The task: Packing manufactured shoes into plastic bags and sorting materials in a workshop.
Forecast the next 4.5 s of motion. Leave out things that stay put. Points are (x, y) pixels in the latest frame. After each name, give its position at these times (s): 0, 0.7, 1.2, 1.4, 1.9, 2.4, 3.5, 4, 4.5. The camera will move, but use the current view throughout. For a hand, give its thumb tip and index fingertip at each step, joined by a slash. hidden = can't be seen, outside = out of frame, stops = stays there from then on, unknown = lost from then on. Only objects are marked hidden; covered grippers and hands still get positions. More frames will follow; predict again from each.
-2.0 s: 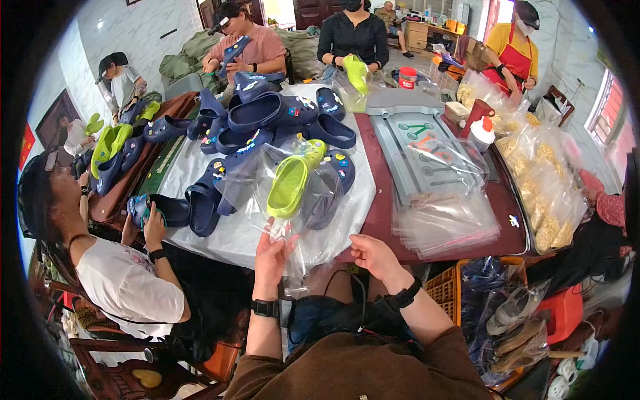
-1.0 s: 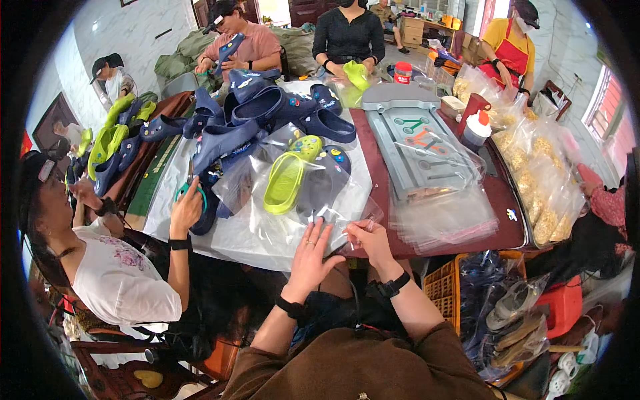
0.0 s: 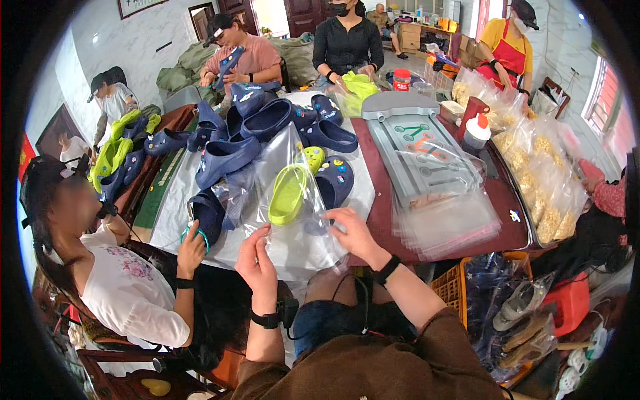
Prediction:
clear plastic bag: (292, 205) (311, 197) (346, 180) (408, 196) (396, 185) (400, 192) (341, 189) (356, 207) (353, 217)
navy clog with small charms: (331, 187) (404, 215) (439, 268) (438, 271) (421, 257) (377, 234) (366, 206) (382, 196) (374, 197)
left hand: (258, 239)/(263, 230) (309, 214)/(315, 207) (379, 196)/(382, 190) (375, 195)/(378, 188) (387, 214)/(390, 200) (399, 227)/(402, 213) (344, 248)/(351, 218) (307, 259)/(315, 225) (312, 263)/(312, 238)
right hand: (330, 228)/(329, 212) (424, 257)/(430, 245) (510, 321)/(494, 286) (490, 314)/(477, 288) (414, 307)/(425, 293) (381, 296)/(392, 281) (375, 253)/(381, 238) (376, 232)/(387, 223) (374, 231)/(388, 221)

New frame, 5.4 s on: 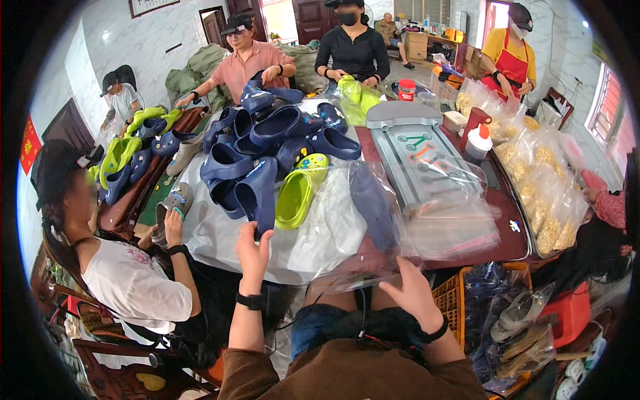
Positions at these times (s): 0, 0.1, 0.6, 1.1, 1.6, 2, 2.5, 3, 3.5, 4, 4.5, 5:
clear plastic bag: (352, 220) (352, 220) (352, 220) (359, 211) (362, 205) (357, 202) (337, 213) (350, 213) (352, 219) (351, 216) (357, 213) (354, 210)
navy clog with small charms: (372, 205) (372, 205) (372, 205) (372, 205) (372, 205) (372, 205) hidden hidden hidden (359, 207) (373, 209) (374, 207)
navy clog with blue lettering charm: (259, 195) (265, 199) (445, 210) (427, 298) (391, 283) (366, 233) (362, 238) (355, 229) (363, 229) (349, 226) (352, 221) (341, 214)
left hand: (271, 233)/(258, 228) (282, 239)/(268, 235) (395, 315)/(405, 286) (350, 257)/(350, 237) (354, 244)/(354, 229) (359, 238)/(360, 218) (341, 240)/(319, 212) (364, 252)/(353, 220) (331, 253)/(323, 225) (325, 256)/(322, 235) (344, 259)/(342, 236) (338, 276)/(341, 253)
right hand: (385, 284)/(400, 257) (383, 297)/(393, 270) (418, 282)/(420, 258) (486, 332)/(464, 308) (410, 337)/(413, 289) (380, 286)/(389, 248) (407, 283)/(401, 260) (376, 255)/(384, 233) (381, 258)/(389, 239) (365, 261)/(376, 244) (362, 267)/(376, 243) (347, 253)/(362, 240)

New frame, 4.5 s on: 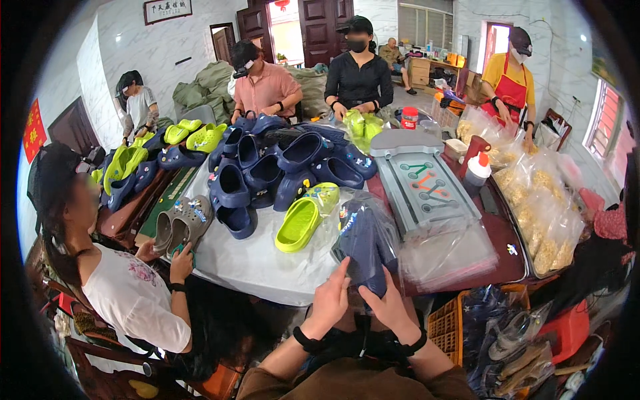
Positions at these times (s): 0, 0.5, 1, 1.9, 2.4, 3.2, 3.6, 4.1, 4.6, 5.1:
clear plastic bag: (362, 238) (359, 235) (359, 237) (356, 240) (357, 246) (360, 240) (357, 240) (392, 244) (555, 275) (534, 296)
navy clog with small charms: (381, 235) (382, 232) (379, 233) (371, 240) (369, 243) (366, 237) (371, 236) (450, 247) (567, 278) hidden
navy clog with blue lettering charm: (357, 245) (345, 239) (349, 242) (341, 245) (344, 248) (350, 243) (349, 243) (371, 245) (547, 271) hidden
left hand: (347, 281)/(347, 259) (340, 297)/(344, 275) (358, 303)/(324, 261) (350, 291)/(324, 264) (353, 297)/(330, 266) (364, 305)/(344, 270) (360, 306)/(344, 273) (353, 310)/(350, 284) (356, 298)/(360, 288) (355, 296)/(360, 289)
right hand: (364, 289)/(378, 266) (349, 276)/(364, 264) (362, 300)/(374, 277) (378, 276)/(384, 259) (366, 283)/(388, 257) (362, 292)/(390, 247) (350, 289)/(382, 251) (376, 283)/(400, 249) (544, 306)/(572, 287) (537, 296)/(545, 289)

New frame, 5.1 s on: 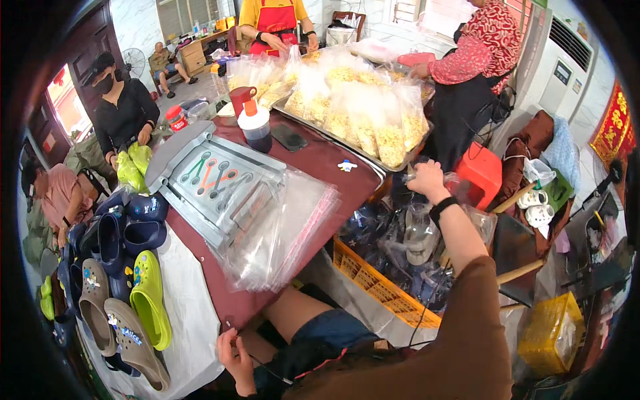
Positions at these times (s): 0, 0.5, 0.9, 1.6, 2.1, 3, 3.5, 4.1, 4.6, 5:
clear plastic bag: hidden hidden hidden (259, 228) (250, 241) (176, 335) (185, 326) (185, 329) (186, 328) (190, 318)
left hand: (237, 339)/(233, 331) (243, 331)/(240, 323) (235, 339)/(230, 332) (253, 338)/(243, 327) (255, 338)/(248, 329) (234, 376)/(186, 350) (214, 357)/(205, 341) (222, 359)/(209, 353) (208, 361)/(195, 353) (233, 358)/(201, 354)
right hand: (415, 183)/(418, 170) (405, 187)/(408, 177) (370, 198)/(376, 182) (246, 237)/(217, 227) (266, 219)/(265, 216) (219, 366)/(212, 361) (238, 366)/(236, 358) (229, 357)/(229, 350) (222, 345)/(217, 334) (200, 288)/(197, 286)

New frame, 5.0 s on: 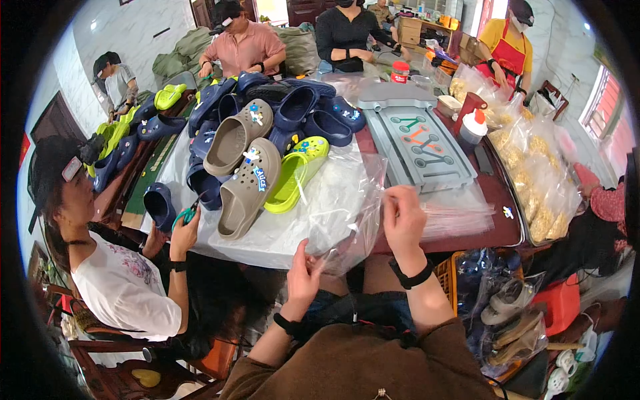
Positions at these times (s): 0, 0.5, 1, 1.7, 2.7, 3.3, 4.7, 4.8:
clear plastic bag: (342, 210) (328, 191) (341, 197) (350, 192) (355, 180) (338, 176) (363, 205) (370, 207)
taupe clog with blue lettering charm: (249, 187) (249, 187) (249, 187) (301, 195) (395, 264) (363, 237) (363, 205) (371, 204)
left hand: (325, 267)/(304, 242) (342, 245)/(342, 217) (343, 240)/(340, 220) (346, 236)/(349, 222) (363, 216)/(368, 197) (367, 221)/(372, 202) (358, 251)/(323, 209) (359, 256)/(336, 214)
right hand: (388, 198)/(391, 194) (364, 220)/(362, 207) (256, 252)/(236, 237) (311, 243)/(326, 220) (415, 316)/(432, 300) (375, 300)/(386, 288) (382, 242)/(378, 222) (380, 243)/(379, 223)

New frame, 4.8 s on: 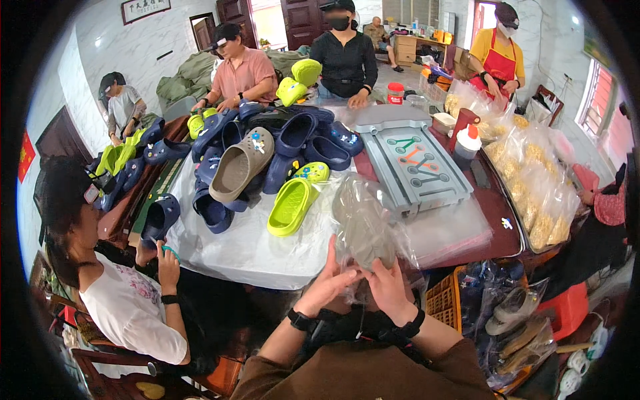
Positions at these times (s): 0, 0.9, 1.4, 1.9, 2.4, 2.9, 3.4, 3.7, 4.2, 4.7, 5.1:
clear plastic bag: (365, 228) (351, 217) (366, 218) (355, 227) (363, 220) (357, 224) (337, 232) (344, 244) (349, 226) (343, 215) (341, 220)
taupe clog with blue lettering charm: (365, 225) (350, 222) (374, 218) (354, 222) (365, 215) (360, 219) (342, 231) (359, 229) (367, 228) (367, 208) (366, 214)
left hand: (356, 274)/(334, 236) (355, 274)/(330, 233) (323, 266)/(322, 241) (324, 242)/(330, 240) (339, 241)/(325, 217) (327, 254)/(323, 226) (295, 221)/(302, 212) (285, 215)/(295, 209) (359, 287)/(355, 246) (311, 267)/(305, 243) (246, 198)/(223, 191)
right hand: (375, 261)/(374, 243) (350, 270)/(359, 260) (370, 261)/(381, 250) (375, 267)/(375, 245) (390, 265)/(395, 245) (383, 276)/(392, 251) (384, 283)/(379, 262) (366, 286)/(378, 276) (363, 268)/(375, 259) (362, 249)/(374, 243) (368, 266)/(385, 244)

